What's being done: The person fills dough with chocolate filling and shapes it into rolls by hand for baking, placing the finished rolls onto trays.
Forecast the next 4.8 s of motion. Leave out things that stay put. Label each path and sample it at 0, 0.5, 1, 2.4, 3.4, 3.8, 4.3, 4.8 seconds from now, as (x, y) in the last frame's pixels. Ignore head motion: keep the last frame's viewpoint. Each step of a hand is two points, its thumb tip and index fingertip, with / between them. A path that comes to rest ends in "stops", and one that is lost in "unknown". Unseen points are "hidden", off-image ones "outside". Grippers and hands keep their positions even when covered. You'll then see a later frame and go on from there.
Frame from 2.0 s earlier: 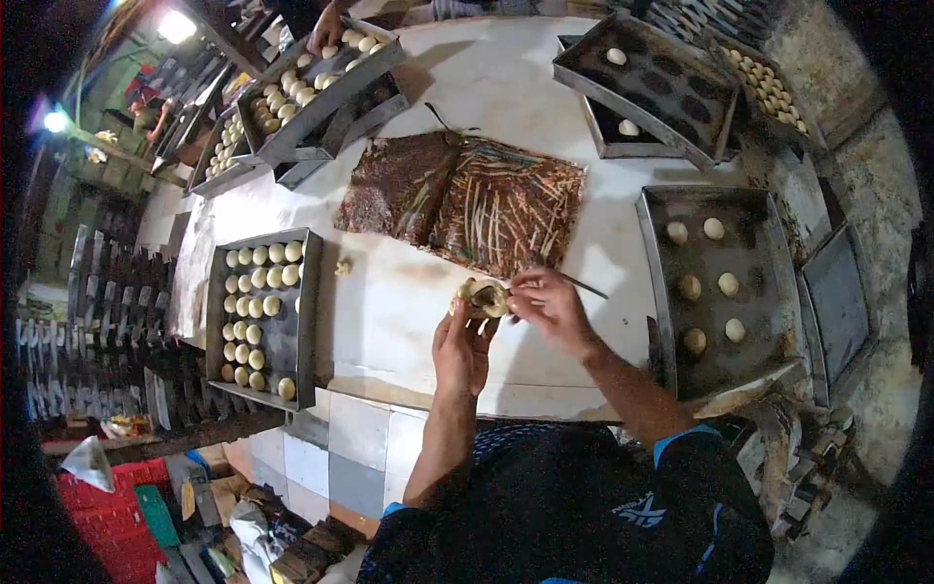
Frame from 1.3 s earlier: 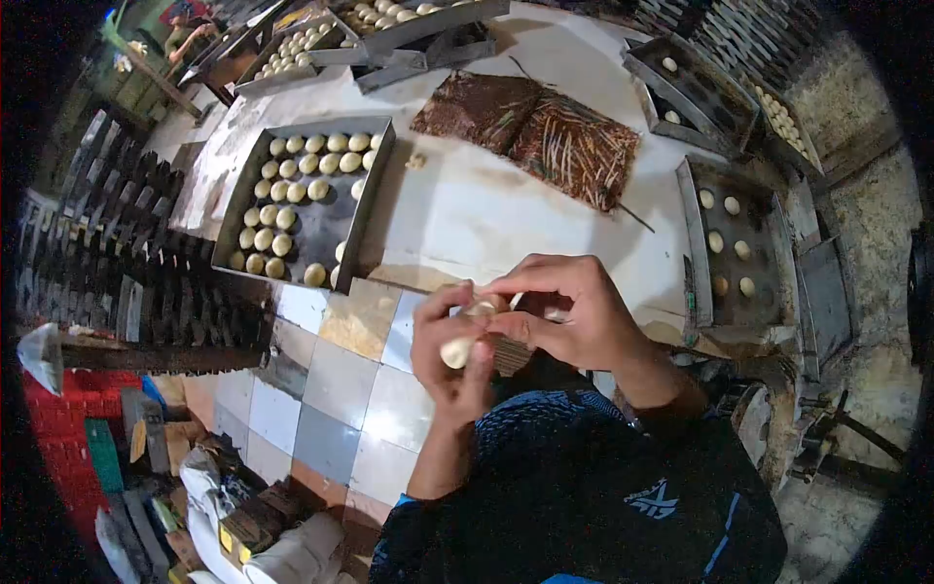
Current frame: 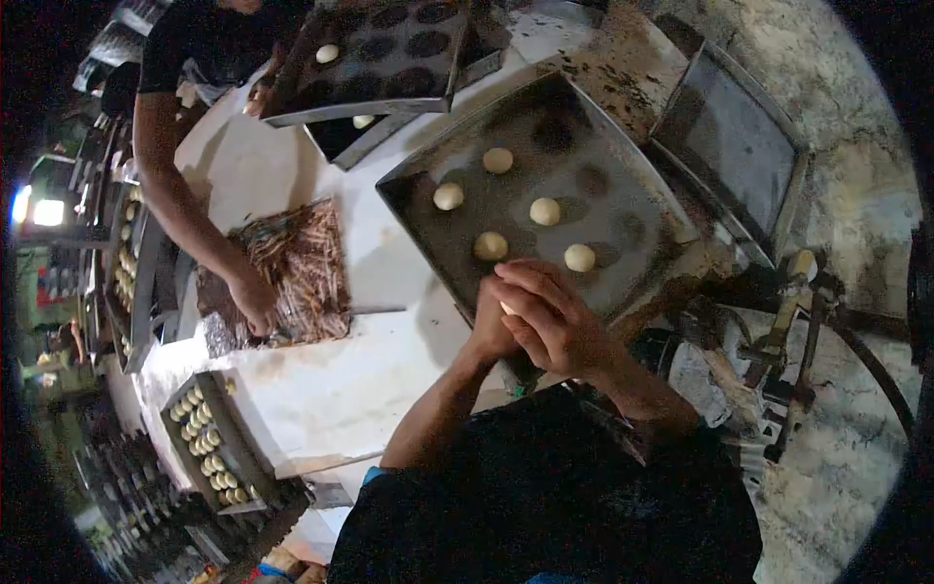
pale dough ball: (509, 305) (581, 178) (588, 175) stops
pale dough ball: hidden hidden hidden (315, 459) (307, 416) (245, 424) (238, 418) (236, 400)
metal spoon: (375, 311) (375, 311) (375, 311) (375, 311) (361, 313) (369, 316) (279, 294) (277, 335)
left hand: (543, 304)/(530, 290) (407, 344)/(391, 321) (222, 494)/(222, 497) (304, 512)/(248, 492) (263, 442)/(280, 426) (209, 447)/(219, 425) (208, 434)/(215, 412) (216, 415)/(220, 396)
right hand: (519, 309)/(507, 282) (571, 198)/(577, 165) (449, 300)/(453, 273) (285, 502)/(279, 484) (350, 330)/(342, 320) (355, 336)/(344, 325) (263, 316)/(258, 305) (260, 352)/(266, 361)

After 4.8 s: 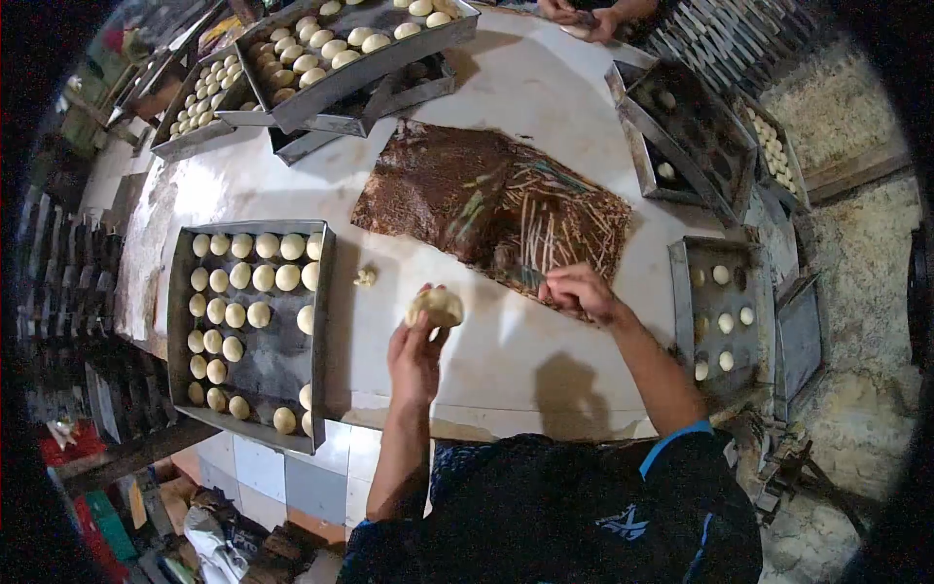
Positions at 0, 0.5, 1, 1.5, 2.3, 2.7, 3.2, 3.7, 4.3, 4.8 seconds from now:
pale dough ball: (435, 308) (560, 329) (617, 462) (468, 573) (738, 440) (754, 360) (744, 274) stops
metal spoon: (534, 276) (607, 301) (617, 309) stops
left hand: (421, 315)/(431, 291) (541, 337)/(546, 310) (612, 483)/(581, 422) (496, 563)/(478, 557) (774, 432)/(761, 424) (744, 383)/(745, 371) (587, 381)/(578, 376) (383, 196)/(381, 196) (377, 166)/(367, 166) (368, 174)/(363, 172)
right hand: (549, 285)/(540, 298) (624, 314)/(620, 297) (636, 467)/(647, 457) outside/(486, 583) (738, 446)/(735, 433) (761, 361)/(756, 352) (739, 275)/(747, 260) (646, 334)/(652, 318) (616, 333)/(627, 312) (623, 325)/(620, 307)

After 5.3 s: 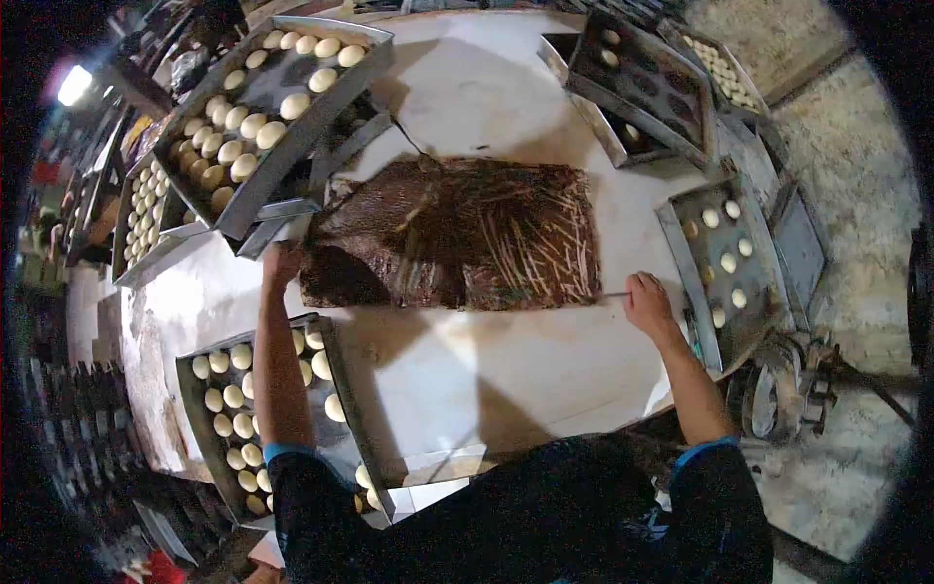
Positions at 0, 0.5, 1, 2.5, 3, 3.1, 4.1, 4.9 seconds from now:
pale dough ball: (334, 409) (334, 409) (334, 409) (334, 409) (334, 409) (334, 409) (580, 386) (588, 440)
metal spoon: (614, 295) (619, 214) (604, 207) (635, 200) hidden hidden (651, 306) (651, 306)
left hand: (299, 245)/(296, 245) (304, 240)/(301, 250) (296, 243)/(296, 250) (284, 256)/(286, 256) (258, 309)/(244, 306) (261, 386)/(255, 387) (673, 419)/(646, 392) (615, 494)/(626, 477)
right hand: (633, 291)/(636, 289) (605, 235)/(608, 243) (600, 223)/(601, 228) (630, 216)/(632, 223) (636, 297)/(638, 276) (639, 306)/(645, 282) (683, 441)/(681, 415) (636, 447)/(623, 445)

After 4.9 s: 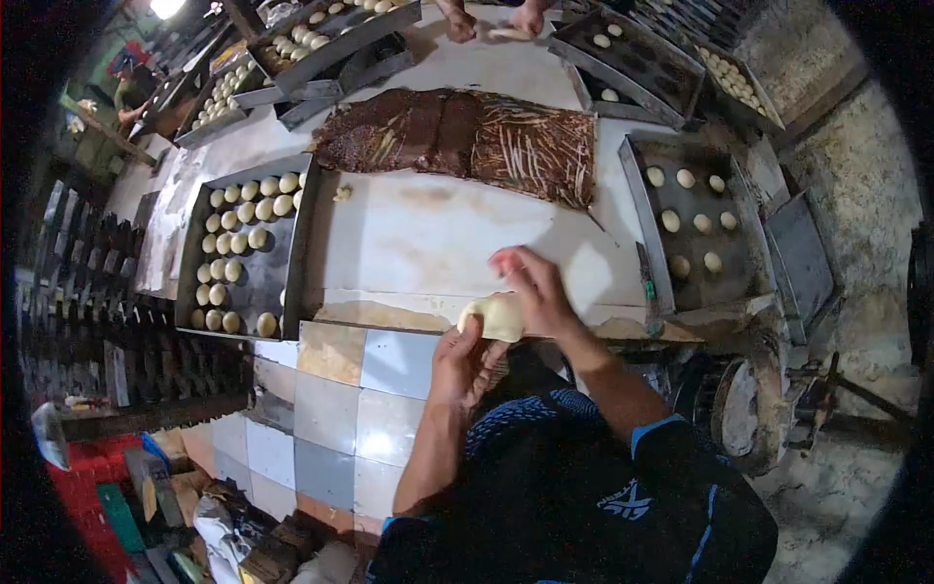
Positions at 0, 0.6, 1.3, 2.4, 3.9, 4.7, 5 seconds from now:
pale dough ball: (493, 317) (442, 272) (463, 200) (388, 343) (794, 226) (752, 259) (728, 276)
metal spoon: (593, 218) (533, 172) (495, 192) (600, 207) stops
left hand: (471, 313)/(497, 313) (430, 257)/(431, 242) (443, 191)/(450, 186) (410, 357)/(372, 304) (731, 262)/(729, 259) (565, 279)/(555, 273) (433, 395)/(422, 388)
right hand: (508, 266)/(498, 270) (553, 179)/(536, 164) (523, 191)/(516, 192) (418, 339)/(421, 331) (771, 260)/(775, 242) (731, 241)/(745, 221) (497, 290)/(484, 269)

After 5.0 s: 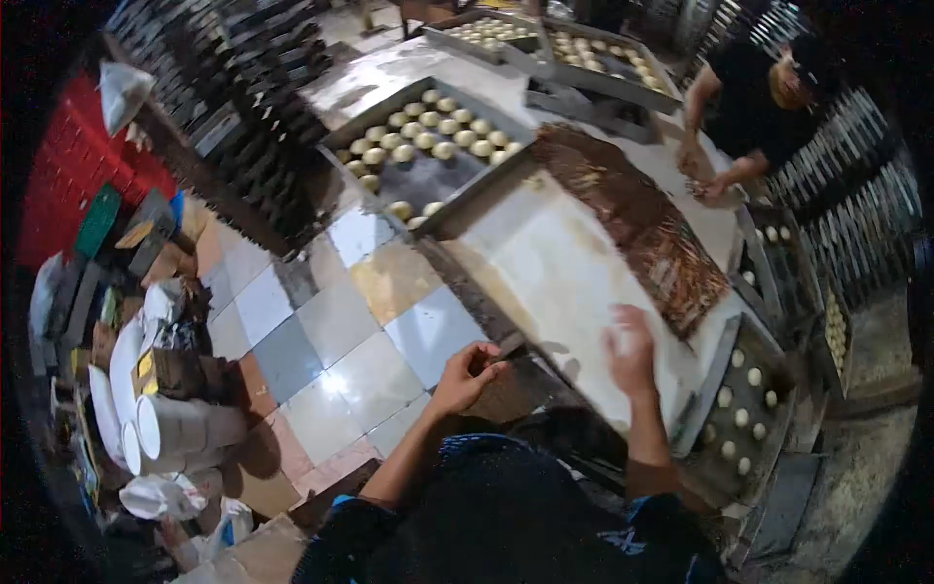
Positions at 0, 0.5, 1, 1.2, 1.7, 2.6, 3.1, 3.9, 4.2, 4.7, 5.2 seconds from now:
pale dough ball: (400, 212) (326, 191) (262, 175) (228, 212) (232, 226) (237, 246) (278, 190) (418, 189) (500, 242) (572, 345) (425, 352)
empty metal baking tray: hidden (212, 129) (212, 129) (212, 129) (205, 125) (281, 41) (542, 112) (753, 418) stops
left hand: (501, 366)/(496, 355) (289, 314)/(282, 309) (244, 160)/(264, 158) (227, 202)/(230, 206) (216, 259)/(216, 272) (235, 240)/(240, 241) (270, 182)/(278, 182) (413, 182)/(426, 175) (509, 239)/(514, 236) (578, 351)/(584, 333) (403, 366)/(415, 328)
right hand: (612, 332)/(617, 311) (400, 207)/(397, 202) (253, 163)/(240, 150) (235, 142)/(230, 131) (230, 116)/(243, 120) (322, 44)/(323, 46) (532, 268)/(529, 268) (718, 525)/(713, 527) (712, 531)/(708, 532) (611, 397)/(627, 377) (398, 353)/(416, 326)

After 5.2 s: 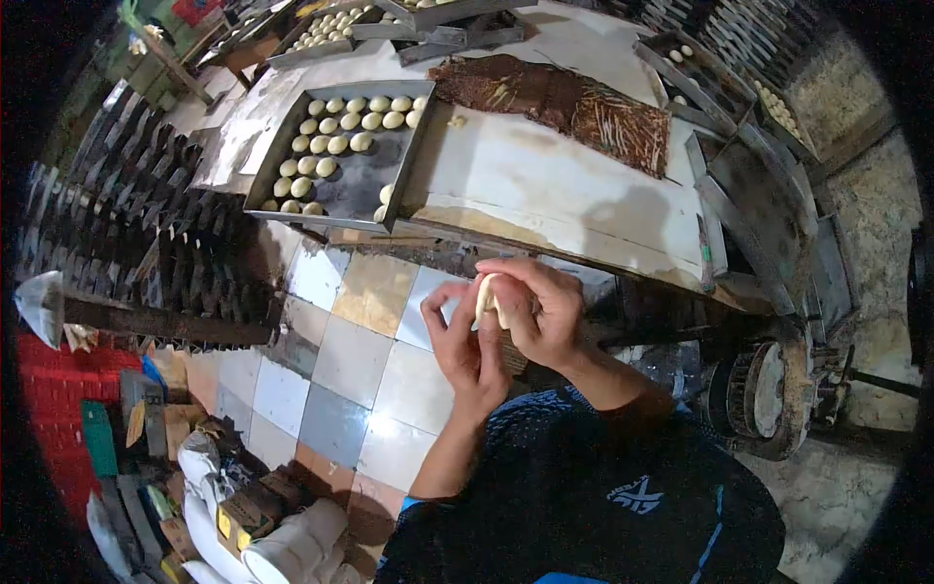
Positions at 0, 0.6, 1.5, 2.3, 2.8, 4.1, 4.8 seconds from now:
pale dough ball: (489, 298) (589, 181) (543, 122) (565, 117) (549, 115) (680, 194) (744, 190)
metal spoon: (671, 180) (671, 180) (582, 132) (616, 158) (649, 180) stops
left hand: (492, 313)/(477, 275) (577, 161)/(589, 173) (535, 114)/(536, 118) (546, 108)/(557, 109) (535, 110)/(537, 105) (706, 215)/(663, 161) (736, 229)/(731, 212)
right hand: (487, 299)/(484, 266) (611, 156)/(607, 147) (596, 141)/(588, 126) (633, 165)/(625, 151) (575, 112)/(569, 112) (691, 225)/(701, 191) (747, 187)/(740, 180)

